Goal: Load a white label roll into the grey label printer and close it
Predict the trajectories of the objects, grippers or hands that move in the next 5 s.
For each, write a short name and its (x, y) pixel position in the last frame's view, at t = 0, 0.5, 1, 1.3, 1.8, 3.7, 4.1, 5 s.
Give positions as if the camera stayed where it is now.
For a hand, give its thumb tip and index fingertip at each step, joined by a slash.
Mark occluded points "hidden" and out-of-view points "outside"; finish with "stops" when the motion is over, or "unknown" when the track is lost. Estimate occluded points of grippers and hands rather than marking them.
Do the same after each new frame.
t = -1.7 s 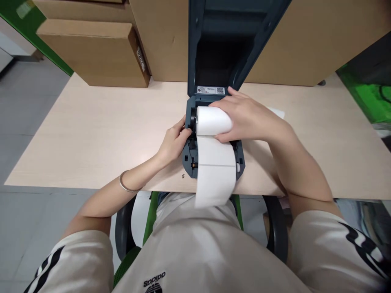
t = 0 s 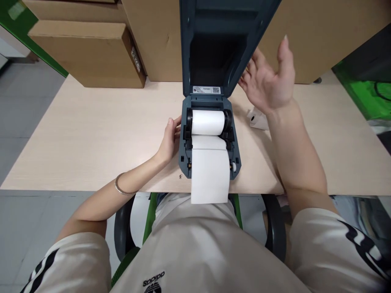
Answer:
grey label printer with hinged lid: (210, 118) (217, 118) (213, 132) (212, 133) (212, 133) hidden (209, 119) (209, 119)
wide white label roll: (208, 123) (208, 123) (208, 123) (208, 123) (208, 123) (208, 123) (207, 123) (255, 100)
left hand: (171, 114)/(194, 116) (166, 111)/(193, 115) (183, 126)/(171, 101) (190, 131)/(188, 105) (181, 116)/(197, 100) (188, 134)/(188, 111) (187, 134)/(190, 113) (186, 134)/(192, 112)
right hand: (284, 32)/(238, 38) (254, 61)/(231, 59) (229, 148)/(218, 88) (228, 151)/(217, 91) (238, 123)/(224, 87) unknown

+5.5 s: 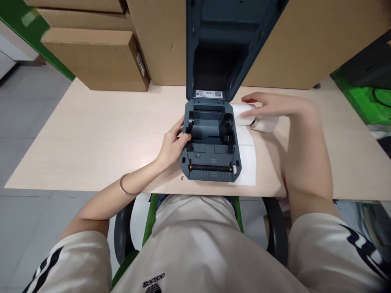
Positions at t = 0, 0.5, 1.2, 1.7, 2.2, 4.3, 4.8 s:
small white paper roll: (265, 123) (249, 119) (218, 111) (207, 126) (205, 138) (208, 138) (209, 138)
left hand: (189, 136)/(192, 114) (189, 136)/(192, 114) (188, 136)/(192, 115) (190, 135)/(193, 115) (193, 137)/(186, 113) (199, 195)/(205, 173) (208, 224)/(210, 245)

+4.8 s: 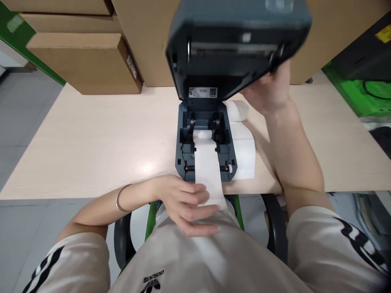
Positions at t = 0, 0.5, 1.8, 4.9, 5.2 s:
grey label printer with hinged lid: (208, 118) (208, 136) (205, 114) (201, 121) (201, 121)
small white paper roll: (203, 138) hidden (259, 121) stops
left hand: (206, 225)/(208, 247) (177, 176)/(179, 132) (192, 138)/(180, 111) (182, 137)/(181, 113) (182, 135)/(182, 113)
right hand: (218, 96)/(207, 90) (231, 156)/(207, 97) (245, 54)/(227, 80) (246, 116)/(245, 100) unknown

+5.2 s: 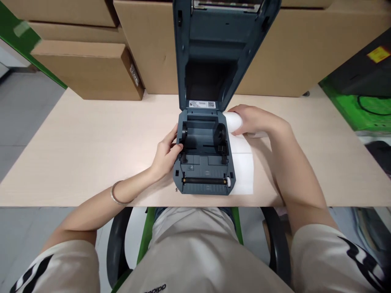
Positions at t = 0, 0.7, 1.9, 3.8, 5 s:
grey label printer with hinged lid: (204, 132) (204, 132) (204, 132) (210, 145) (208, 148)
wide white label roll: (234, 124) (224, 132) (204, 136) stops
left hand: (182, 144)/(183, 121) (182, 145)/(184, 121) (183, 144)/(184, 121) (161, 135)/(179, 119) unknown

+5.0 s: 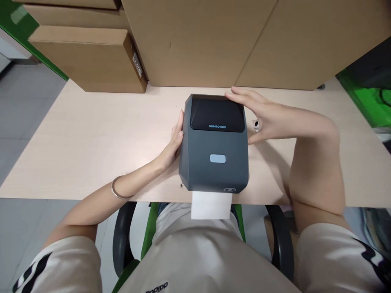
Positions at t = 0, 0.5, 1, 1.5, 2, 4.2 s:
grey label printer with hinged lid: (214, 143) (215, 144) (213, 122) (211, 127) stops
wide white label roll: (210, 131) (210, 131) (210, 131) (210, 131) (210, 130) (248, 117)
right hand: (238, 149)/(219, 96) (235, 151)/(216, 92) (244, 92)/(230, 77) (217, 113)/(226, 113) (209, 141)/(204, 122) unknown

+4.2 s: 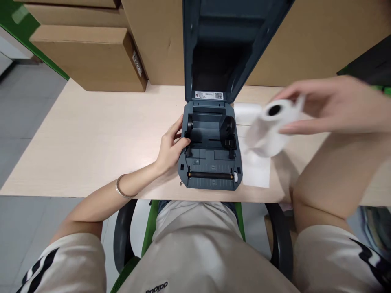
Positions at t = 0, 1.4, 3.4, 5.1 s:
grey label printer with hinged lid: (211, 125) (211, 125) (214, 141) (217, 118)
left hand: (189, 140)/(187, 113) (194, 139)/(187, 115) (187, 195)/(193, 179) (173, 130)/(171, 104)

